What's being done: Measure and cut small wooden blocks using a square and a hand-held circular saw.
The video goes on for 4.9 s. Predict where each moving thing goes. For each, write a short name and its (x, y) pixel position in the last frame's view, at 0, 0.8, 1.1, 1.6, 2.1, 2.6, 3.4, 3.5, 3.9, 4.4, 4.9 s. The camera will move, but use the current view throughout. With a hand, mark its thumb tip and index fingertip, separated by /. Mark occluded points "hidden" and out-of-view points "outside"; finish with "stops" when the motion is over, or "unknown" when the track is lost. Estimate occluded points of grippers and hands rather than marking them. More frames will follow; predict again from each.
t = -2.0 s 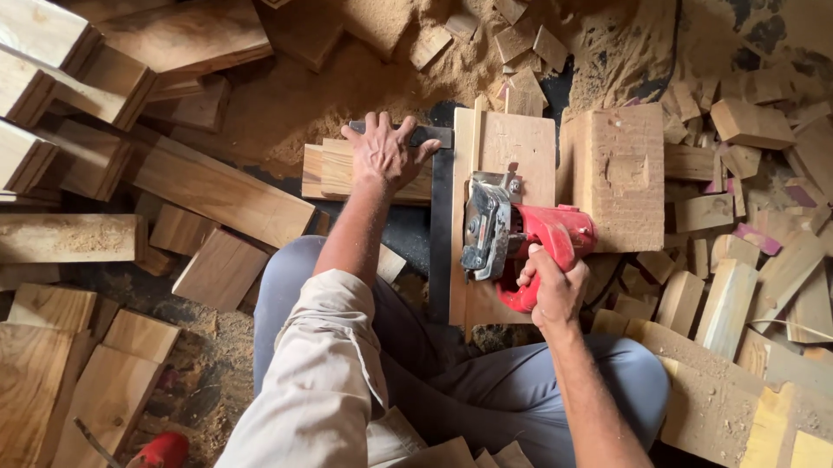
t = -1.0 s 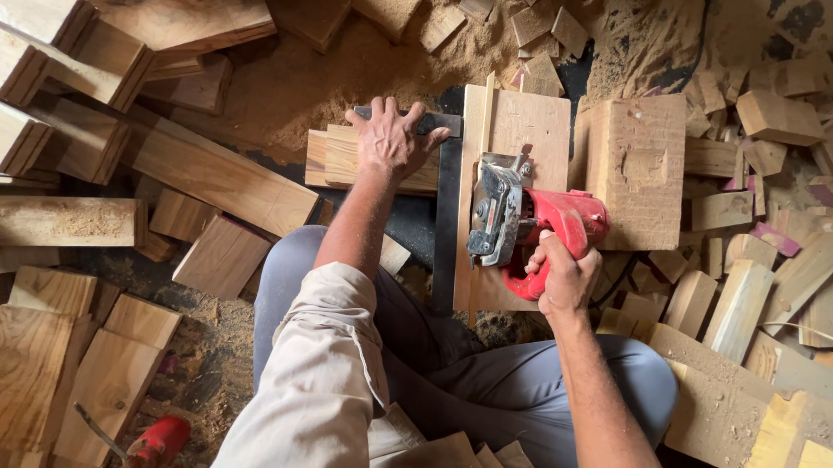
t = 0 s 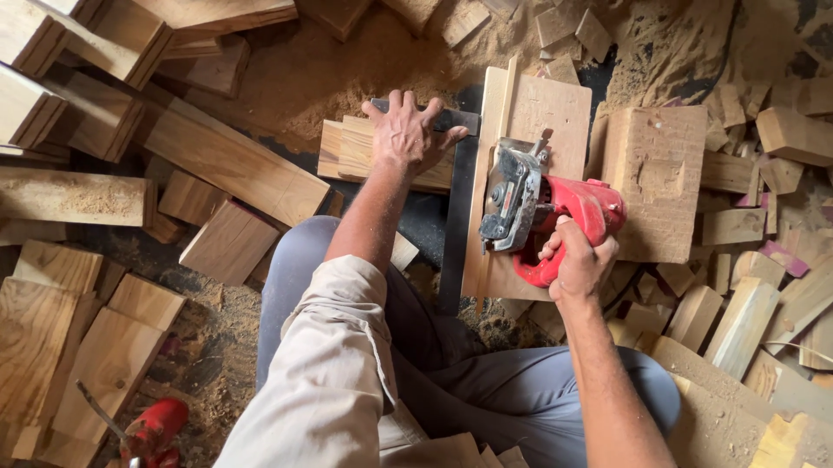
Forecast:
red circular saw with wooden base plate: (541, 204) (545, 176) (546, 165) (554, 115) (720, 205) (673, 182) (649, 174) (650, 174) (664, 165) (742, 209) (721, 192)
black metal try square: (461, 183) (460, 182) (459, 180) (456, 179) (457, 188) (454, 184) (444, 187) (444, 188) (438, 187) (427, 189) (428, 192)
left hand: (466, 132)/(435, 107) (465, 129)/(434, 105) (463, 127)/(433, 104) (460, 124)/(431, 99) (462, 135)/(432, 107) (457, 131)/(428, 100) (447, 138)/(417, 109) (447, 137)/(416, 109) (435, 138)/(409, 111) (426, 145)/(397, 116) (429, 143)/(402, 116)
right hand: (565, 219)/(561, 221) (569, 189)/(564, 193) (569, 177)/(564, 183) (578, 115)/(576, 121) (760, 216)/(758, 212) (701, 188)/(699, 187) (660, 180)/(686, 172) (653, 177)/(690, 170) (657, 176)/(689, 159) (767, 221)/(767, 218) (740, 216)/(733, 213)

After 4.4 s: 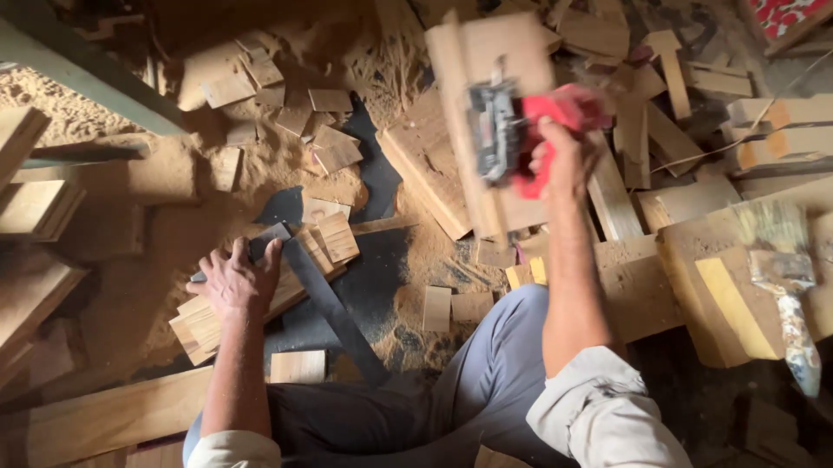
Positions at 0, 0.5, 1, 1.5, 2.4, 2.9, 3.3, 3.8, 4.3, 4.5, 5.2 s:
red circular saw with wooden base plate: (521, 130) (495, 131) (464, 147) (464, 151) (464, 151) (464, 151) (464, 151) (464, 151) (479, 153) (473, 158) (391, 249)
black metal try square: (312, 278) (317, 278) (324, 254) (334, 256) (322, 242) (371, 149) (349, 210) (341, 246) (336, 253) stops
short pale wooden plank: (271, 279) (271, 279) (271, 279) (271, 279) (290, 254) (271, 227) (306, 239) stops
left hand: (280, 250)/(246, 244) (283, 246)/(251, 240) (292, 222)/(259, 218) (300, 220)/(270, 216) (306, 245)/(269, 223) (307, 230)/(272, 233) (336, 243)/(298, 222) (309, 211)/(279, 201) (300, 202)/(273, 209) (297, 202)/(270, 209) (288, 198)/(271, 214)
right hand: (548, 122)/(548, 119) (527, 133)/(524, 133) (487, 136)/(487, 136) (391, 206)/(382, 180) (352, 292)/(360, 285) (373, 219)/(377, 211) (363, 265)/(371, 260) (372, 290)/(378, 272) (506, 126)/(506, 119) (499, 139)/(499, 130) (424, 247)/(427, 245)

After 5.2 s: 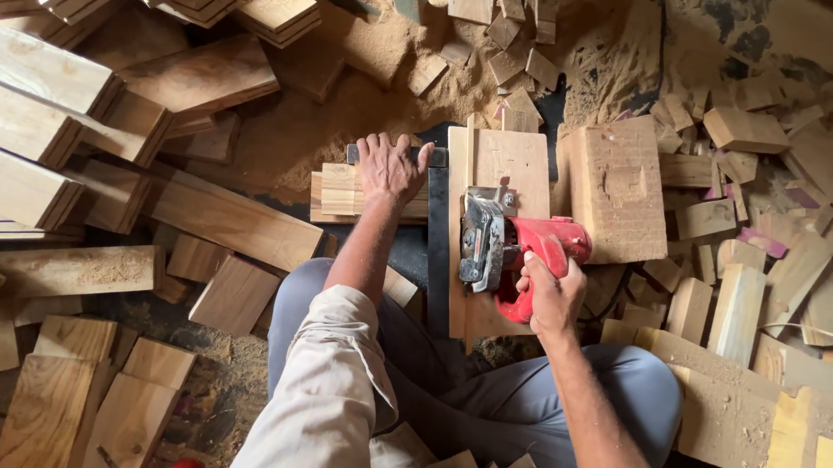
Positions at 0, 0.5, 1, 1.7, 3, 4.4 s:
red circular saw with wooden base plate: (513, 239) (511, 232) (510, 228) (506, 216) (486, 184) (661, 203)
left hand: (431, 144)/(402, 150) (429, 141)/(402, 150) (429, 142)/(402, 150) (426, 141)/(400, 150) (419, 139)/(394, 146) (414, 139)/(391, 142)
right hand: (531, 254)/(533, 254) (529, 244)/(529, 245) (532, 241)/(530, 241) (531, 226)/(528, 227) (524, 186)/(521, 181) (684, 208)/(702, 194)

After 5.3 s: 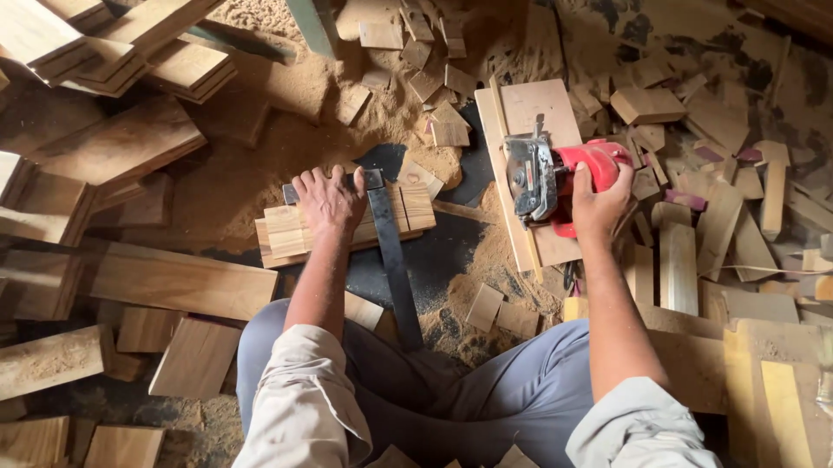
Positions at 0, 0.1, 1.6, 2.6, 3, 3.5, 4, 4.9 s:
red circular saw with wooden base plate: (554, 174) (554, 175) (589, 180) (589, 180) (589, 180) (574, 188) (564, 210) (461, 264)
black metal try square: (387, 231) (388, 234) (378, 209) (393, 236) stops
short pale wooden plank: (349, 220) (349, 220) (329, 209) (347, 226) (345, 229) (345, 219) stops
left hand: (359, 171)/(336, 176) (358, 171)/(336, 176) (360, 199)/(333, 171) (369, 197)/(349, 169) (384, 197)/(363, 178) (376, 181)/(349, 178) (372, 182)/(343, 183) (367, 179)/(342, 184)
right hand: (581, 163)/(611, 156) (572, 171)/(618, 154) (385, 280)/(395, 278) (395, 307)/(401, 302) (391, 251)/(402, 243) (609, 178)/(643, 177) (578, 195)/(581, 184) (484, 264)/(483, 266)

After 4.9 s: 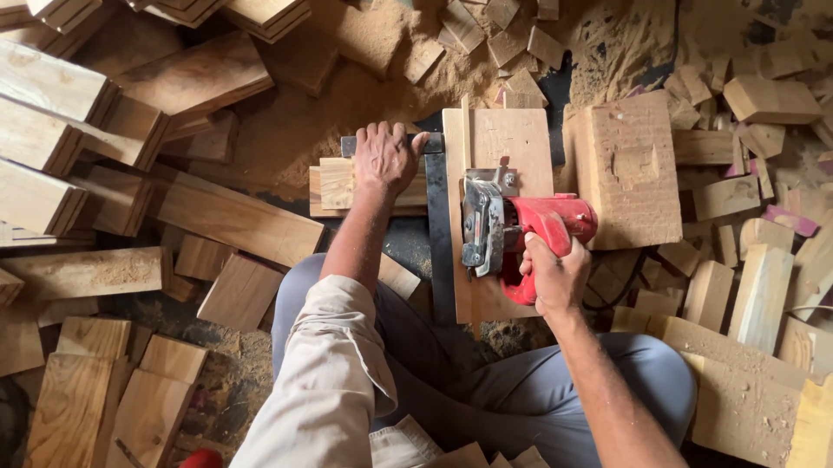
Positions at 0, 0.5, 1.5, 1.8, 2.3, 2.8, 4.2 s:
red circular saw with wooden base plate: (513, 224) (507, 214) (502, 200) (500, 192) (496, 176) (493, 160) (674, 174)
right hand: (531, 235)/(529, 237) (534, 227)/(531, 229) (532, 209)/(529, 207) (531, 199)/(529, 197) (527, 181)/(524, 180) (525, 162)/(522, 162) (708, 175)/(720, 164)

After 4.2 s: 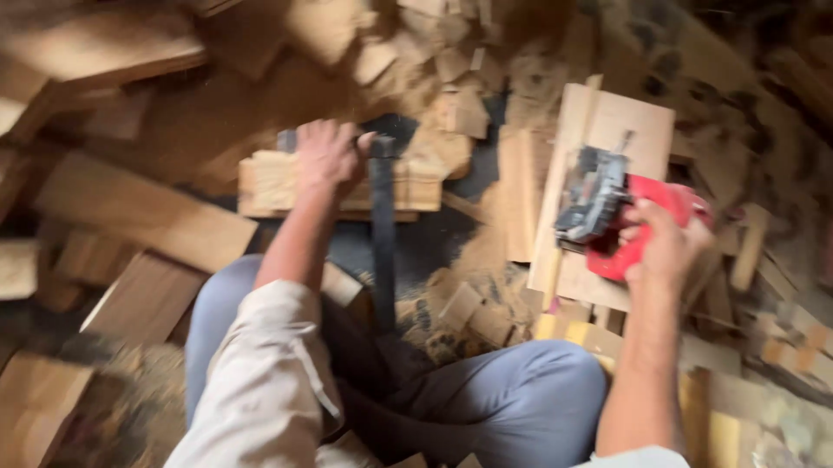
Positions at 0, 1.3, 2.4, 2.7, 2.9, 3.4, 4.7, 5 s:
red circular saw with wooden base plate: (617, 202) (565, 176) hidden hidden hidden hidden hidden hidden
black metal try square: (383, 204) (376, 205) (427, 125) (380, 143) (347, 140) (339, 141) hidden (388, 212)
short pale wooden plank: (346, 183) (346, 183) (310, 162) (50, 145) outside outside outside outside
left hand: (371, 136)/(351, 138) (359, 132)/(336, 136) (315, 168)/(312, 136) (52, 221)/outside outside outside outside outside
right hand: (644, 203)/(653, 194) (428, 209)/(406, 141) (396, 201)/(405, 198) (366, 200)/(369, 188) (348, 210)/(351, 204) (341, 196)/(345, 193) unknown

